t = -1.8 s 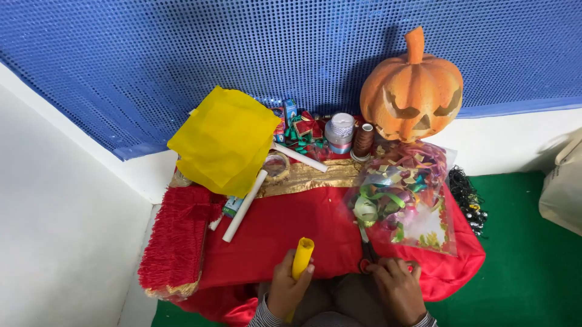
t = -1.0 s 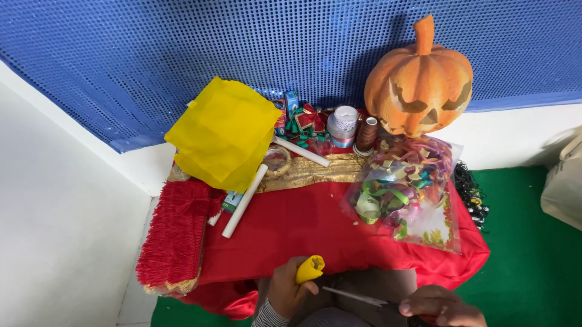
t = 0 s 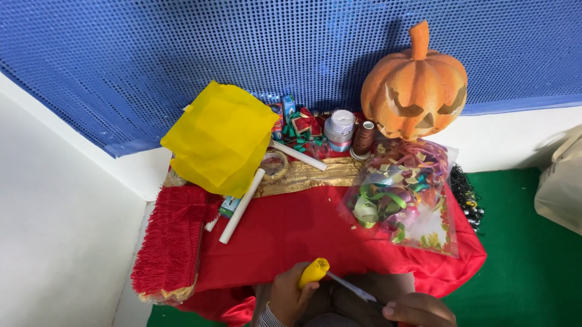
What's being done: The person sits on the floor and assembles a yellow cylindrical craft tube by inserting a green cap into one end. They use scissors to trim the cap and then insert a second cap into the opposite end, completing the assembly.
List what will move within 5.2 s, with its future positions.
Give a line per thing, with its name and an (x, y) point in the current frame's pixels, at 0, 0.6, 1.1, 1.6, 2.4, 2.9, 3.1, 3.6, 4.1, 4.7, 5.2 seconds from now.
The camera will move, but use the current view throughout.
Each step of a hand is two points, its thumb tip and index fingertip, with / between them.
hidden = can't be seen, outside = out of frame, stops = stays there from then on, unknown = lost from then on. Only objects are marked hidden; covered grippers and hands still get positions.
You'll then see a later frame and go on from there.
yellow rolled craft tube: (310, 274) (308, 276) (308, 275) (307, 275) (315, 290) (322, 292) (320, 288) (312, 282) (295, 272) (310, 219) (329, 253)
black-handled scissors: (376, 302) (374, 312) (366, 312) (368, 314) (367, 296) (358, 282) (363, 280) (385, 254) (341, 247) (333, 238) (333, 238)
left hand: (317, 285)/(314, 266) (317, 285)/(310, 265) (316, 284)/(311, 266) (315, 283)/(310, 266) (329, 302)/(324, 279) (331, 299)/(334, 286) (327, 295)/(330, 283) (314, 275)/(324, 281) (288, 268)/(305, 269) (312, 228)/(316, 208) (332, 263)/(318, 247)
right hand: (397, 321)/(387, 311) outside/(388, 323) outside/(380, 324) outside/(382, 326) (397, 319)/(400, 309) (385, 296)/(385, 283) (397, 295)/(399, 282) (424, 274)/(432, 267) (337, 264)/(336, 263) (332, 227)/(333, 214) (345, 258)/(355, 252)

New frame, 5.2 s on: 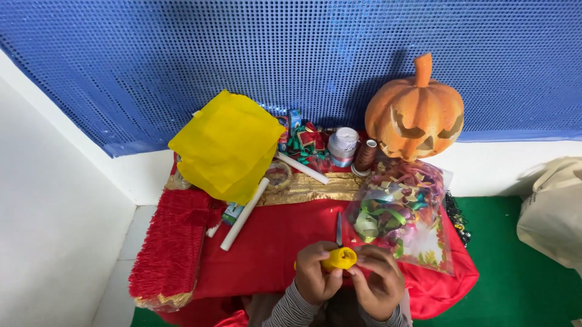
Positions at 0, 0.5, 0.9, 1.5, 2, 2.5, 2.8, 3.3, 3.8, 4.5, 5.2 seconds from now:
yellow rolled craft tube: (335, 260) (338, 261) (336, 259) (345, 259) (348, 259) (346, 256) (345, 258) (345, 250) (333, 256) (329, 257) (322, 263)
left hand: (338, 270)/(325, 253) (347, 275)/(339, 268) (344, 271)/(348, 261) (344, 272)/(348, 260) (343, 269)/(347, 256) (344, 267)/(346, 256) (343, 265)/(349, 256) (344, 259)/(346, 250) (335, 259)/(337, 249) (334, 261)/(332, 256) (334, 266)/(327, 243)
right hand: (350, 266)/(359, 260) (365, 281)/(355, 272) (357, 269)/(353, 259) (358, 266)/(349, 260) (357, 265)/(374, 252) (354, 262)/(361, 258) (352, 264)/(355, 259) (352, 259)/(355, 252) (342, 259)/(344, 251) (341, 262)/(342, 254) (346, 262)/(339, 255)

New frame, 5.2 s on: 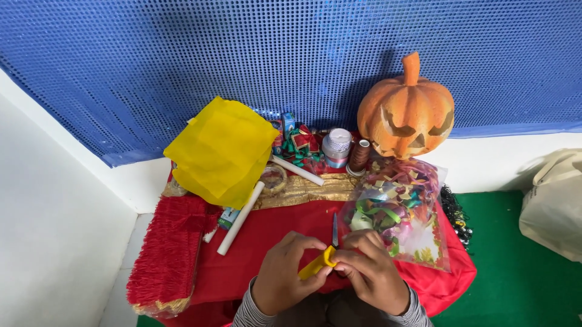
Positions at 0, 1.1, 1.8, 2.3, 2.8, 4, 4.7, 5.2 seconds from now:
yellow rolled craft tube: (316, 264) (332, 259) (326, 255) (325, 258) (322, 258) (312, 259) (313, 263) (326, 248)
left hand: (329, 267)/(321, 245) (337, 269)/(334, 268) (333, 262)/(326, 256) (322, 265)/(323, 258) (313, 257)/(321, 250) (321, 259)/(312, 254) (329, 266)/(321, 257) (331, 261)/(328, 251)
right hand: (340, 263)/(332, 255) (342, 271)/(337, 270) (339, 253)/(329, 257) (339, 267)/(328, 240) (332, 261)/(322, 245) (325, 253)/(324, 252) (328, 257)/(325, 255) (329, 246)/(335, 234)

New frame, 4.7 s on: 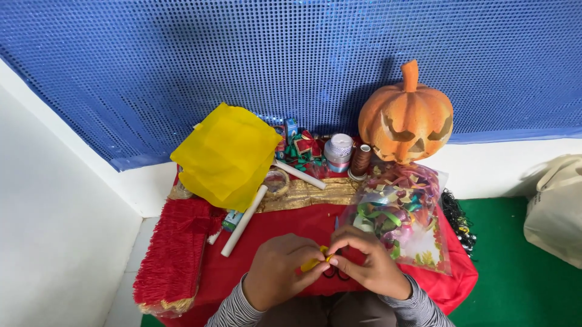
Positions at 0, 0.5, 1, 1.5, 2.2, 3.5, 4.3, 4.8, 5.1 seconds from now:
yellow rolled craft tube: (314, 263) (327, 248) (322, 249) (316, 253) (322, 256) (316, 251) (323, 256) (330, 264) (333, 263)
green plastic cap: hidden hidden hidden hidden hidden hidden (371, 222) (352, 248) (359, 251)
left hand: (330, 266)/(322, 257) (332, 262)/(329, 251) (326, 264)/(325, 250) (320, 256)/(312, 251) (331, 269)/(322, 254) (323, 258)/(315, 250) (325, 264)/(325, 253) (334, 270)/(330, 267) (339, 269)/(335, 265)
right hand: (329, 257)/(326, 255) (330, 247)/(335, 234) (330, 247)/(337, 237) (326, 259)/(321, 251) (359, 154)/(358, 148) (299, 153)/(301, 152) (370, 227)/(375, 214) (351, 255)/(355, 242) (355, 258)/(362, 244)

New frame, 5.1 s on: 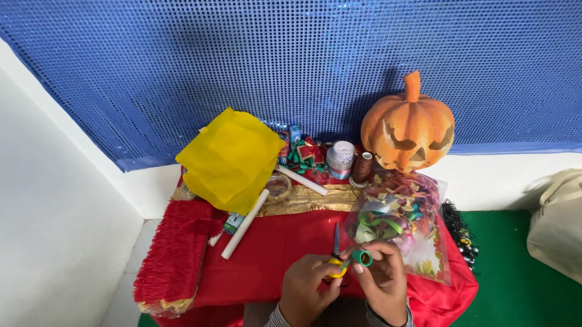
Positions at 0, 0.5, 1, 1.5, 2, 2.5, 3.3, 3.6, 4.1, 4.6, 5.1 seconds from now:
yellow rolled craft tube: (335, 269) (336, 269) (336, 267) (333, 270) (332, 268) (332, 271) (317, 264) (319, 266) (313, 279) (325, 284) (333, 267)
green plastic cap: (361, 257) (364, 257) (372, 259) (362, 267) (361, 267) (349, 265) (352, 264) (352, 262) (353, 268) (360, 268) (340, 252)
left hand: (341, 275)/(337, 271) (344, 273)/(339, 270) (342, 273)/(338, 267) (346, 277)/(337, 258) (342, 273)/(333, 255) (348, 275)/(336, 258) (350, 266)/(346, 246) (354, 271)/(343, 256) (352, 281)/(340, 257) (360, 283)/(351, 262) (340, 268)/(342, 256)
right hand: (357, 263)/(364, 250) (348, 276)/(356, 248) (354, 267)/(360, 249) (346, 267)/(351, 254) (354, 273)/(363, 262) (355, 272)/(347, 250) (362, 271)/(348, 255) (358, 268)/(350, 249) (359, 275)/(351, 257) (368, 275)/(359, 250) (358, 286)/(364, 254)

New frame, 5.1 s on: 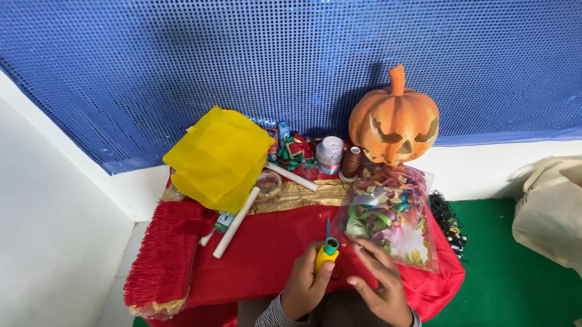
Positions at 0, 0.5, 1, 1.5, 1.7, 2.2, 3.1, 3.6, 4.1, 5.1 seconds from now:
yellow rolled craft tube: (325, 261) (286, 264) (356, 263) (320, 249) (307, 247) (310, 251) (308, 244) (312, 238) (316, 241) (333, 261)
green plastic cap: (331, 245) (224, 228) hidden hidden hidden hidden hidden hidden hidden hidden
left hand: (331, 262)/(333, 250) (229, 237)/(244, 227) (316, 300)/(329, 304) (295, 255)/(297, 240) (303, 248)/(297, 212) (312, 249)/(320, 244) (300, 224)/(312, 207) (304, 229)/(314, 205) (323, 249)/(316, 218) (339, 270)/(342, 247)
right hand: (350, 278)/(354, 247) (313, 287)/(315, 256) (361, 266)/(358, 262) (321, 254)/(319, 249) (305, 257)/(301, 247) (310, 261)/(308, 243) (321, 244)/(325, 223) (315, 241)/(316, 217) (320, 239)/(318, 226) (358, 270)/(338, 262)

